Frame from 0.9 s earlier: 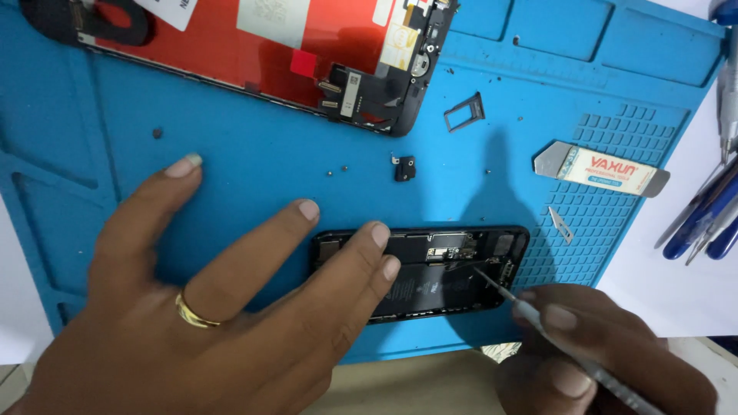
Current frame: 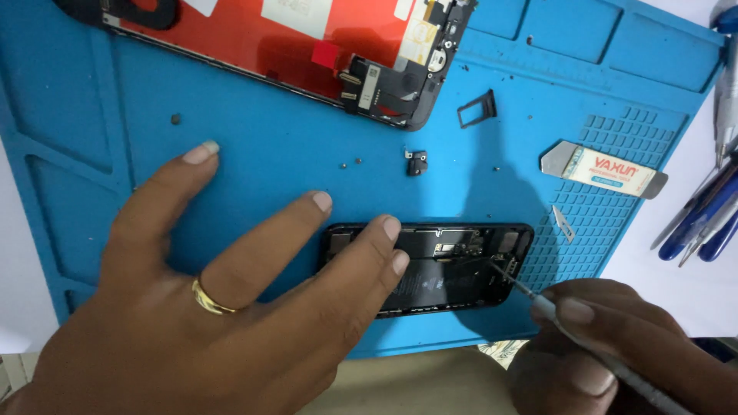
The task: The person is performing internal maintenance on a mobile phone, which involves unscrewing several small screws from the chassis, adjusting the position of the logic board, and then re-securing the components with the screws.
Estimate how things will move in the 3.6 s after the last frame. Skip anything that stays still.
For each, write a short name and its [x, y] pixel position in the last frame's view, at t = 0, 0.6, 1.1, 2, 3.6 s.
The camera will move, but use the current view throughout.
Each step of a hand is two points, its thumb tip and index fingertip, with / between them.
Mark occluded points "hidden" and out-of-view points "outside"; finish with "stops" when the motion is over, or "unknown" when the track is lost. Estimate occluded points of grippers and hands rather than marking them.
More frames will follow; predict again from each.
silver precision screwdriver with red cap: [588, 345] [569, 330] [552, 350] [500, 252] [683, 286]
right hand: [590, 379]/[573, 293] [536, 284]/[531, 271] [524, 298]/[512, 285] [515, 249]/[513, 233] [609, 270]/[677, 273]

